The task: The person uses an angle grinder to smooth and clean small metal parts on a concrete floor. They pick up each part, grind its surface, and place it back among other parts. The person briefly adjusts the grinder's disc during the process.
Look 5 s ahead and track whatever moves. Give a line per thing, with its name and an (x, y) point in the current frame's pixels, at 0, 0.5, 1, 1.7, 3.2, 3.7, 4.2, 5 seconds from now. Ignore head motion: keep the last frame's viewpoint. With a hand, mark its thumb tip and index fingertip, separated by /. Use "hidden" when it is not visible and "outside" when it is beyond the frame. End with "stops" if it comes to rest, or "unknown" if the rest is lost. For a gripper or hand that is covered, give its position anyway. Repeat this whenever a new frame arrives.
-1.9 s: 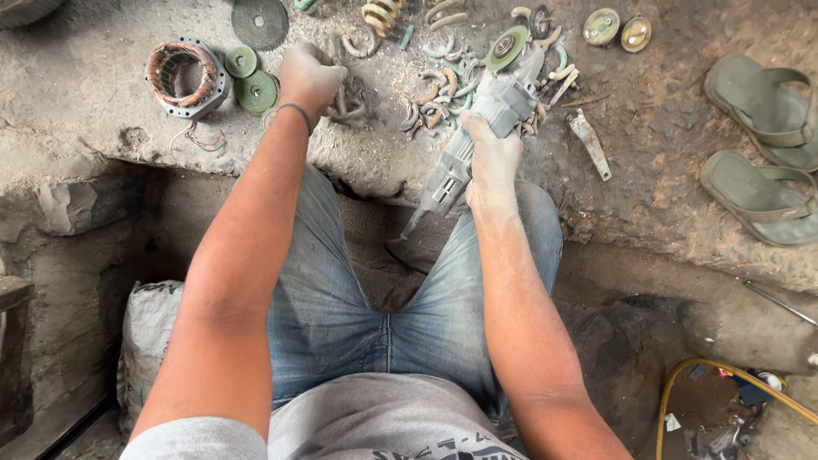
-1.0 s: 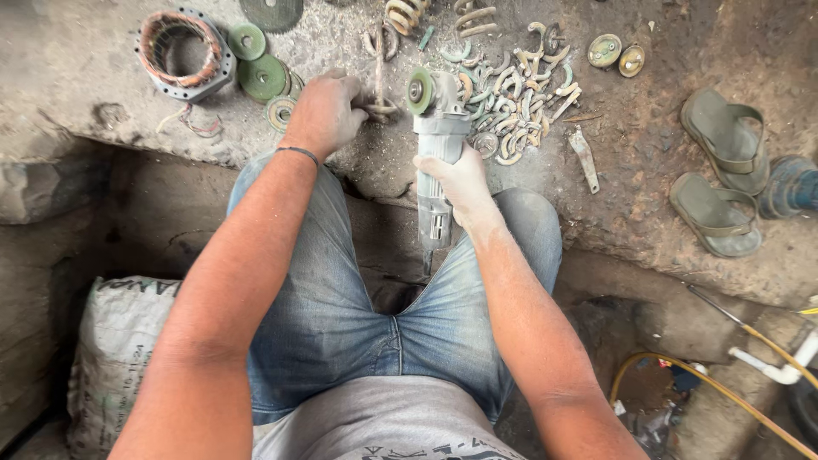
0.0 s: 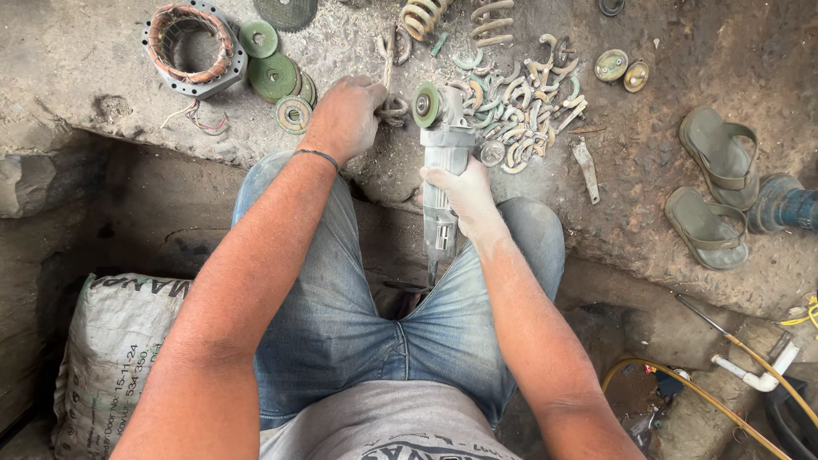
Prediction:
left hand: (365, 115)/(375, 104) (367, 116)/(378, 109) (368, 117)/(377, 110) (371, 117)/(384, 109) (376, 127)/(374, 112) (369, 121)/(370, 114) (369, 120)/(375, 116) (372, 125)/(383, 119)
right hand: (425, 172)/(432, 160) (419, 174)/(424, 164) (416, 175)/(423, 167) (418, 179)/(424, 167) (440, 162)/(444, 155) (415, 179)/(420, 170) stops

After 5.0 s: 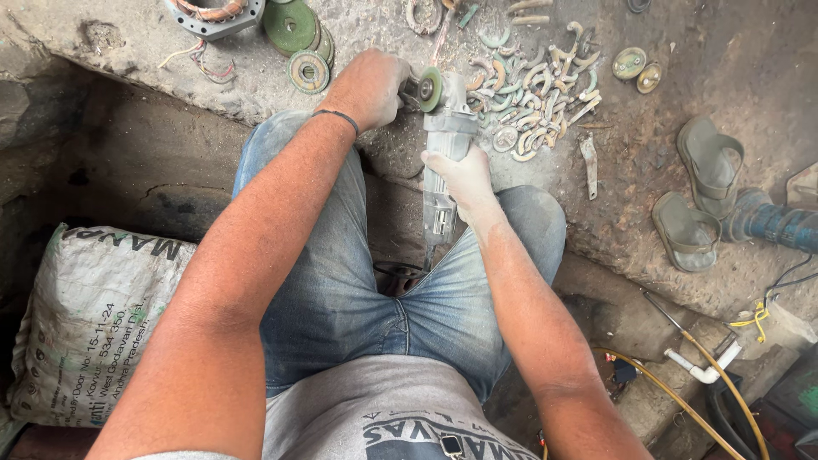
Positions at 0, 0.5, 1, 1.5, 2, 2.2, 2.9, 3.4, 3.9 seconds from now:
angle grinder with green disc: (446, 152) (452, 152) (446, 153) (449, 152) (462, 146) (460, 143) (447, 148) stops
coiled metal tube with straight stem: (412, 91) (412, 83) (410, 82) (410, 86) (405, 75) (398, 71) (408, 78) stops
left hand: (386, 94)/(398, 89) (385, 86)/(393, 80) (383, 85)/(393, 81) (389, 86)/(393, 83) (389, 93)/(390, 55) (369, 75)/(375, 65) (392, 86)/(392, 83) (387, 83)/(398, 77) (389, 85)/(399, 79)
right hand: (428, 155)/(434, 148) (433, 156)/(437, 150) (428, 160)/(434, 151) (430, 157)/(435, 148) (444, 147)/(449, 141) (440, 148)/(445, 141) (429, 154)/(435, 144) stops

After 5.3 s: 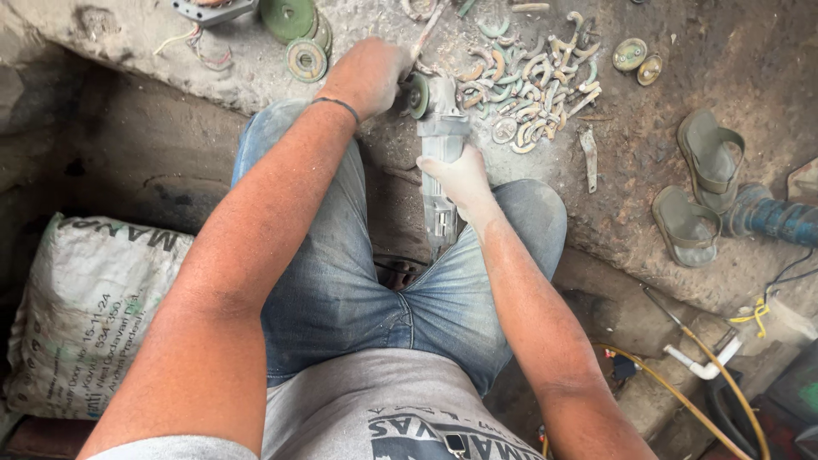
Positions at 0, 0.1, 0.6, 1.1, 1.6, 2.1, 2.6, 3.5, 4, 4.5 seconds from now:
angle grinder with green disc: (441, 153) (442, 151) (476, 135) (484, 134) (480, 133) (474, 135) (464, 137) (461, 143) (460, 143) (490, 128)
coiled metal tube with straight stem: (408, 77) (404, 76) (417, 88) (432, 91) (409, 78) (420, 76) (425, 63) (425, 69) (424, 68) (431, 87)
C-shaped metal ring piece: (418, 8) (418, 8) (418, 8) (388, 3) (344, 8) stops
left hand: (386, 79)/(398, 75) (389, 77)/(397, 71) (396, 90)/(419, 76) (419, 73)/(414, 75) (384, 52)/(383, 44) (402, 76)/(387, 67) (410, 50)/(409, 42) (395, 43)/(402, 42) (407, 48)/(405, 42) (429, 75)/(408, 72)
right hand: (421, 159)/(428, 149) (423, 157)/(429, 148) (461, 137)/(465, 129) (469, 132)/(473, 122) (463, 133)/(470, 124) (456, 135)/(461, 127) (445, 143)/(451, 136) (441, 148)/(447, 141) (440, 151)/(447, 142) (474, 131)/(481, 116)

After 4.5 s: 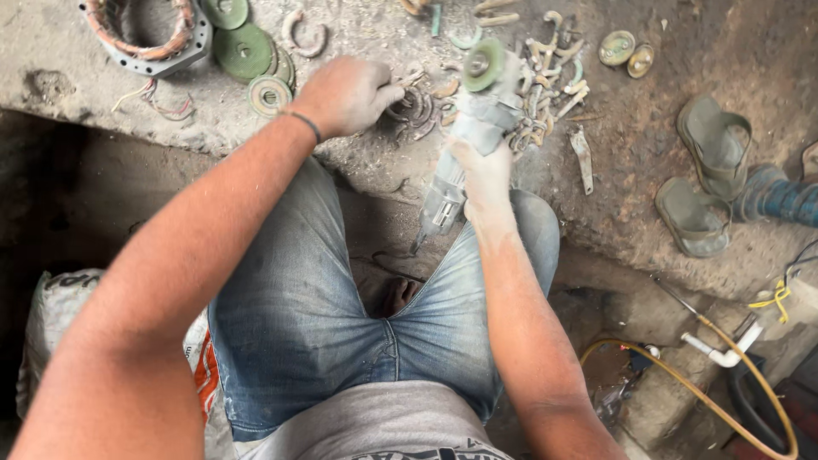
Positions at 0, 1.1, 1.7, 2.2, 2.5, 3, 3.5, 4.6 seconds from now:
angle grinder with green disc: (472, 138) (459, 141) (462, 138) (465, 137) (462, 138) (466, 144) (451, 139) (436, 146)
coiled metal tube with straight stem: (406, 102) (413, 106) (414, 107) (417, 102) (417, 103) (415, 104) (405, 87) (405, 82)
left hand: (402, 92)/(382, 89) (408, 88)/(387, 83) (409, 86)/(389, 84) (410, 87)/(391, 81) (413, 84)/(394, 80) (398, 76)/(386, 67) (385, 83)/(383, 74) (384, 88)/(389, 78)
right hand: (454, 143)/(462, 126) (442, 143)/(448, 133) (444, 143)/(449, 133) (447, 141)/(451, 131) (443, 143)/(445, 137) (452, 146)/(452, 136) (432, 146)/(437, 136) (416, 153)/(423, 141)

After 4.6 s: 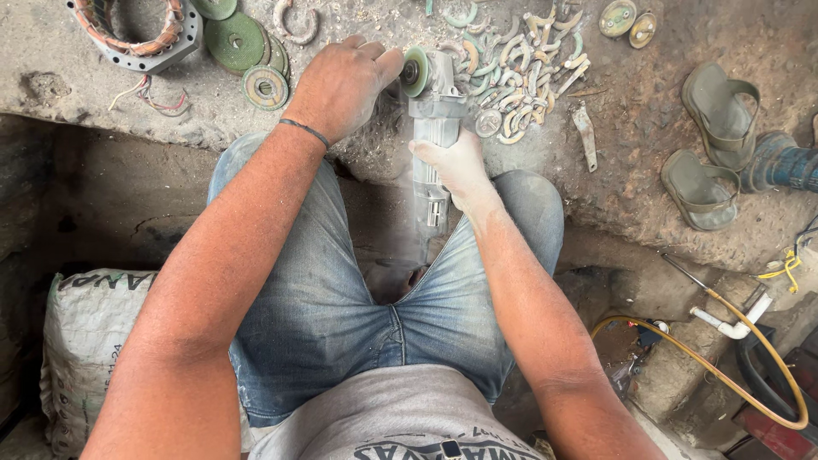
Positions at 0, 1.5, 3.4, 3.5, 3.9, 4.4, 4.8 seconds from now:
angle grinder with green disc: (433, 135) (433, 136) (506, 178) (535, 181) (571, 159) (534, 145) (552, 144)
right hand: (413, 144)/(420, 131) (415, 145)/(421, 131) (492, 131)/(484, 129) (505, 136)/(494, 134) (568, 140)/(547, 134) (535, 139)/(516, 128) (552, 135)/(532, 125)

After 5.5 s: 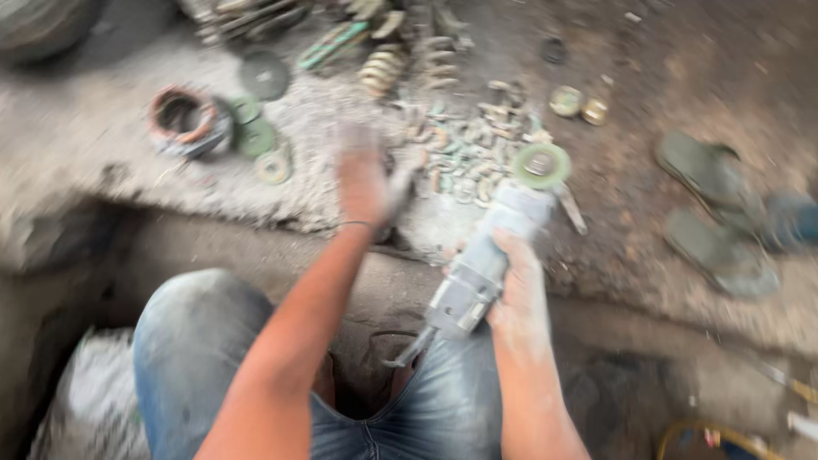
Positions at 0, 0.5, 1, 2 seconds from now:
angle grinder with green disc: (496, 245) (497, 251) (487, 244) (497, 370)
left hand: (412, 156)/(370, 117) (461, 188)/(439, 174) (437, 336)/(441, 247) (365, 202)/(348, 169)
right hand: (501, 233)/(484, 227) (499, 240)/(478, 235) (490, 227)/(475, 225) (513, 353)/(490, 334)

